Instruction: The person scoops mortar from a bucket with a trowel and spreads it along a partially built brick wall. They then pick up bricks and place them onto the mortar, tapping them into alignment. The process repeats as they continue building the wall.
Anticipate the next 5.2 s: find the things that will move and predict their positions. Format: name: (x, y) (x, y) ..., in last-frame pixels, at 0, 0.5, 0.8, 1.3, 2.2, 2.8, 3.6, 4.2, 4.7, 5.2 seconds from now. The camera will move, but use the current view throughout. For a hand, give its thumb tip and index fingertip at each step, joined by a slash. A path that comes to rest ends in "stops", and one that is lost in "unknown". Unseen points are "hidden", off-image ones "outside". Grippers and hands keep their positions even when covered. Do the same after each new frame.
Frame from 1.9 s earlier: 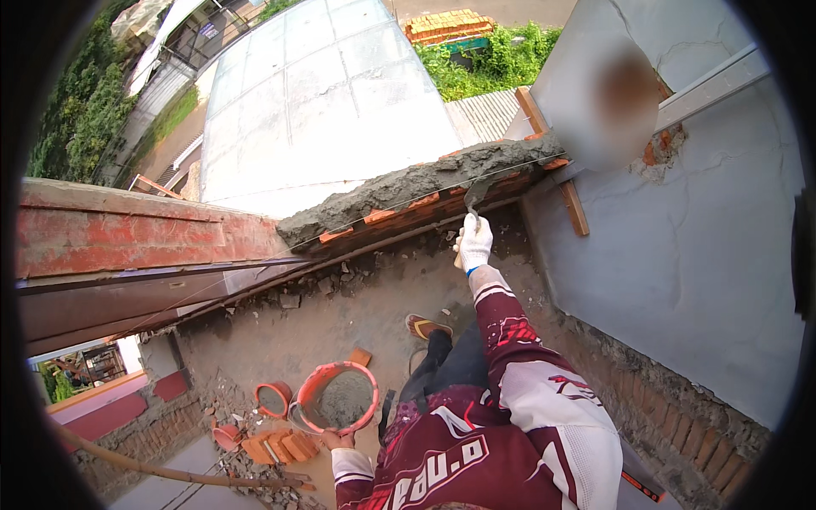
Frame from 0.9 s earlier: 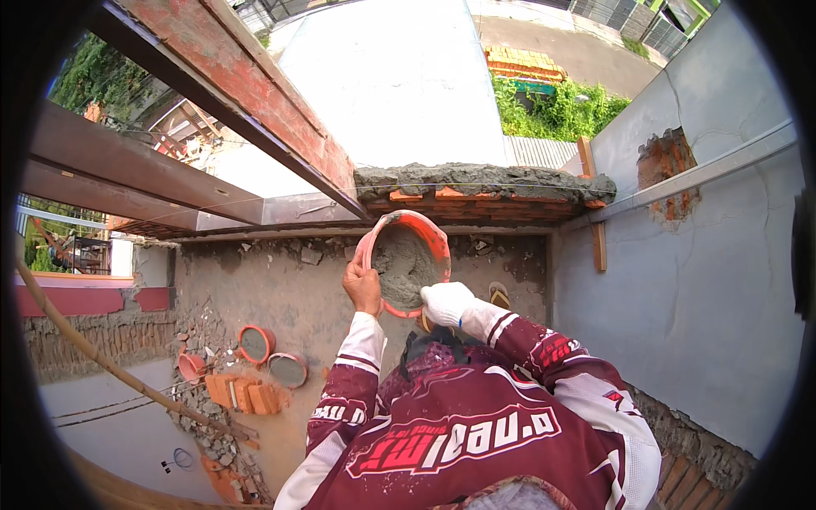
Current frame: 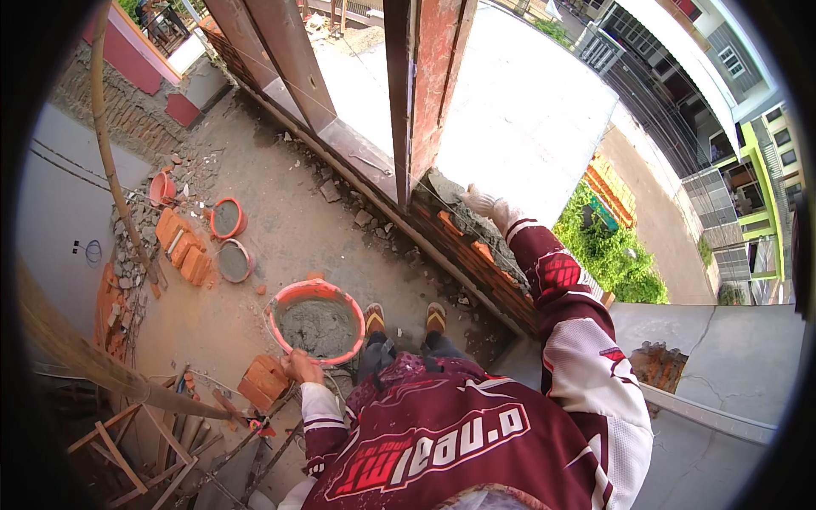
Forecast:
orange mortar bucket: (316, 321) (317, 375) (324, 362) (339, 323) (420, 288) (420, 294) (343, 317) (315, 336) (325, 332) (322, 333)
steel trowel with wooden handle: (459, 195) (473, 211) (507, 237) (538, 273) (438, 316) (450, 326) (514, 232) (510, 252) (493, 207) (522, 248)
left hand: (298, 351)/(294, 356) (306, 403)/(306, 403) (310, 389)/(307, 387) (312, 343)/(309, 341) (385, 284)/(379, 283) (385, 294)/(376, 294) (314, 337)/(309, 337) (288, 358)/(282, 356) (298, 356)/(292, 352) (293, 353)/(288, 353)
right hand: (463, 197)/(470, 199) (484, 218)/(489, 219) (514, 244)/(519, 246) (545, 280)/(549, 281) (445, 330)/(447, 324) (460, 339)/(461, 330) (522, 250)/(523, 244) (519, 249)/(527, 253) (498, 219)/(506, 220) (524, 246)/(531, 244)

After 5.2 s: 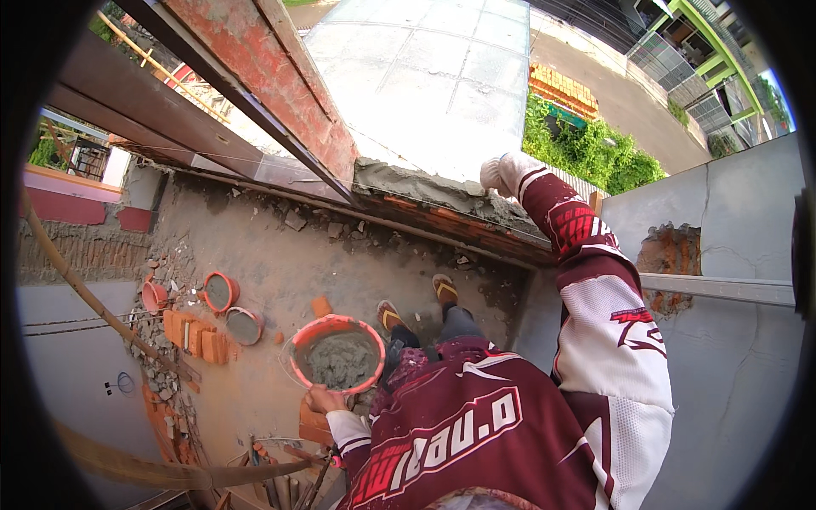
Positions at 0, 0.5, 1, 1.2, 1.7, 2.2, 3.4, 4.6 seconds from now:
orange mortar bucket: (337, 354) (321, 327) (308, 326) (305, 337) (325, 334) (365, 283) (463, 294) (459, 295)
steel trowel with wooden handle: (485, 190) (500, 238) (468, 240) (400, 223) (359, 300) (373, 310) (464, 312) (494, 320)
left hand: (319, 384)/(316, 386) (297, 351)/(295, 349) (278, 344)/(270, 349) (277, 357)/(268, 362) (298, 343)/(292, 347) (334, 282)/(332, 263) (431, 279)/(428, 282) (419, 289)/(410, 293)
right hand: (485, 187)/(492, 181) (513, 260)/(519, 257) (453, 249)/(460, 248) (389, 238)/(399, 232) (358, 311)/(365, 299) (386, 326)/(389, 322) (467, 328)/(471, 322) (503, 332)/(505, 338)

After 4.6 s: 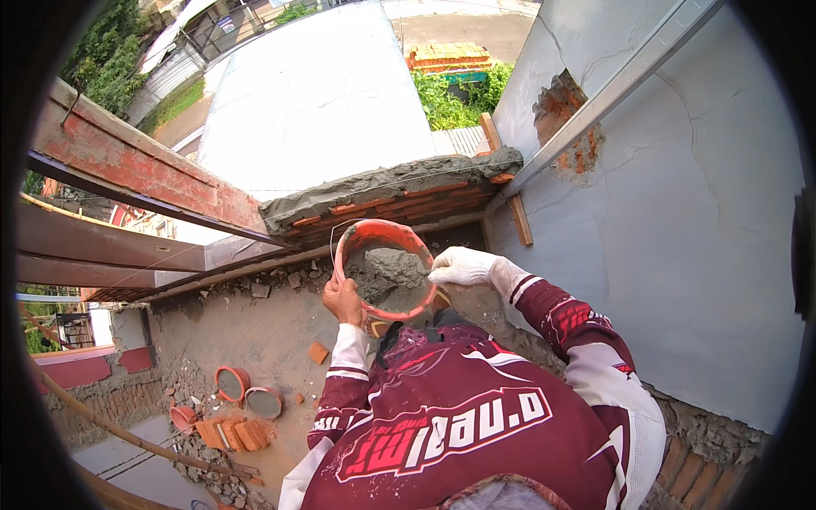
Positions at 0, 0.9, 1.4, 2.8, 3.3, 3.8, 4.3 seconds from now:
orange mortar bucket: (386, 269) (326, 344) (329, 352) (329, 319) (365, 269) (384, 272) (340, 311)
steel trowel with wooden handle: (420, 270) (502, 132) (491, 139) (457, 224) (391, 278) (421, 285) (488, 198)
left hand: (349, 281)/(342, 288) (307, 370)/(304, 376) (311, 385)/(309, 388) (298, 335)/(292, 340) (336, 272)/(331, 276) (347, 281)/(339, 285) (310, 331)/(302, 336)
right hand: (433, 277)/(443, 282) (512, 145)/(514, 141) (503, 148)/(503, 143) (450, 235)/(448, 240) (410, 288)/(412, 285) (433, 295)/(441, 299) (495, 198)/(486, 205)

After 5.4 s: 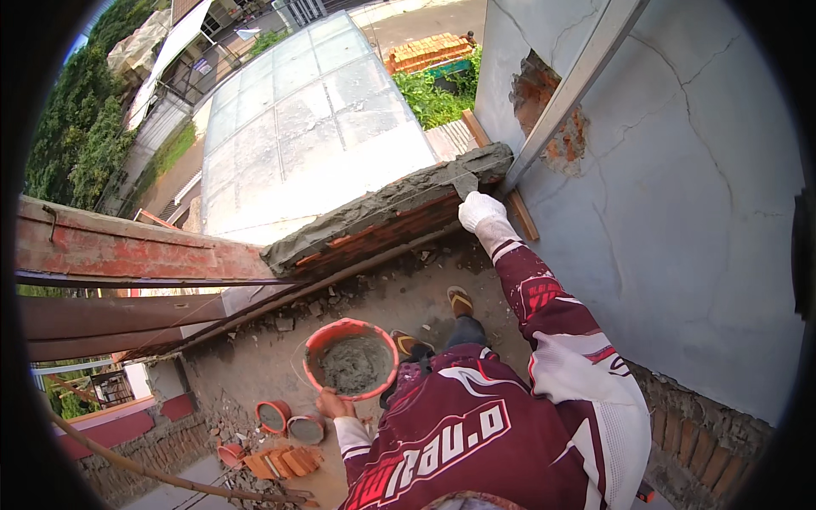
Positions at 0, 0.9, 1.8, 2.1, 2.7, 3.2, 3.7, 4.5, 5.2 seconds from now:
orange mortar bucket: (351, 360) (344, 372) (355, 329) (377, 287) (392, 287) (388, 291) (367, 298) (361, 303) (391, 311)
steel trowel with wooden handle: (468, 193) (438, 199) (396, 315) (394, 283) (395, 267) (393, 308) (399, 291) (407, 302) (421, 303)
left hand: (330, 388)/(328, 390) (324, 402)/(320, 401) (327, 344)/(323, 343) (344, 298)/(335, 281) (353, 288)/(351, 281) (348, 296)/(340, 276) (335, 298)/(329, 280) (336, 304)/(334, 292) (361, 311)/(355, 292)
right hand: (467, 209)/(471, 210) (447, 200)/(437, 204) (414, 322)/(411, 313) (411, 292)/(412, 286) (411, 282)/(413, 278) (403, 321)/(407, 310) (419, 311)/(422, 304) (421, 319)/(427, 310) (440, 322)/(441, 313)

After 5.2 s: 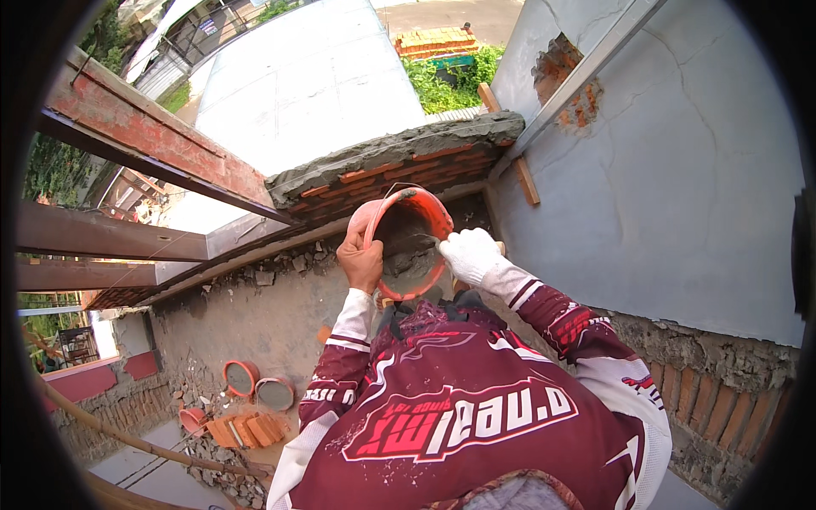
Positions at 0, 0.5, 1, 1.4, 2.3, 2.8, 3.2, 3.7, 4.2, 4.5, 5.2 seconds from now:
orange mortar bucket: (403, 244) (432, 245) (427, 250) (389, 299) (356, 301) (332, 329) (333, 324) (346, 306) (344, 314) (342, 315) (379, 254)
steel trowel with wooden handle: (432, 241) (444, 264) (464, 261) (507, 208) (478, 179) (485, 162) (477, 157) (489, 167) (488, 155) (466, 168) (424, 266)
left hand: (372, 241)/(368, 221) (404, 241)/(402, 229) (394, 261)/(386, 248) (365, 318)/(357, 310) (328, 332)/(321, 337) (305, 352)/(296, 355) (305, 349)/(297, 350) (314, 330)/(307, 336) (312, 335)/(305, 341) (309, 334)/(304, 339) (351, 263)/(346, 249)
right hand: (450, 261)/(451, 253) (457, 272)/(460, 264) (479, 273)/(482, 269) (512, 204)/(518, 214) (474, 181)/(473, 187) (483, 163)/(479, 168) (472, 159)/(470, 165) (486, 170)/(482, 172) (483, 158)/(480, 164) (461, 168)/(460, 171) (441, 281)/(439, 273)

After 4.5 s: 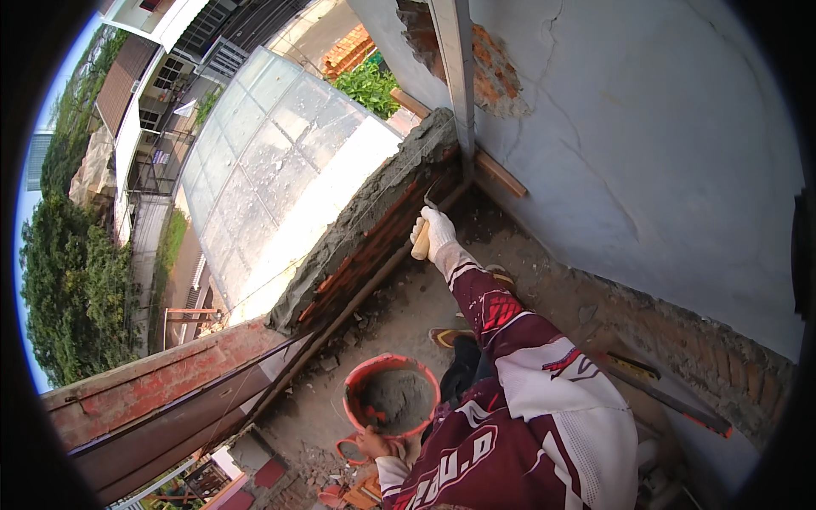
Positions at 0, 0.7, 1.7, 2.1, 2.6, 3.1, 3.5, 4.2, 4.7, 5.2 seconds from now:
orange mortar bucket: (391, 397) (388, 345) (381, 350) (385, 364) (376, 399) (410, 447) (386, 446) (396, 430) (408, 429) (404, 399)
steel trowel with wooden handle: (427, 204) (432, 341) (410, 313) (410, 353) (358, 329) (320, 310) (310, 309) (331, 312) (332, 312) (397, 387)
left hand: (371, 426)/(368, 433) (368, 367)/(357, 356) (369, 362)/(369, 369) (370, 378)/(370, 382) (379, 421)/(385, 430) (413, 470)/(404, 470) (395, 471)/(386, 471) (408, 460)/(409, 467) (422, 454)/(425, 461) (423, 423)/(428, 430)
right hand: (422, 208)/(424, 211) (454, 349)/(452, 337) (440, 324)/(436, 313) (434, 354)/(429, 344) (386, 339)/(377, 323) (334, 319)/(334, 312) (321, 322)/(323, 310) (347, 326)/(342, 311) (350, 329)/(346, 318) (409, 384)/(409, 373)

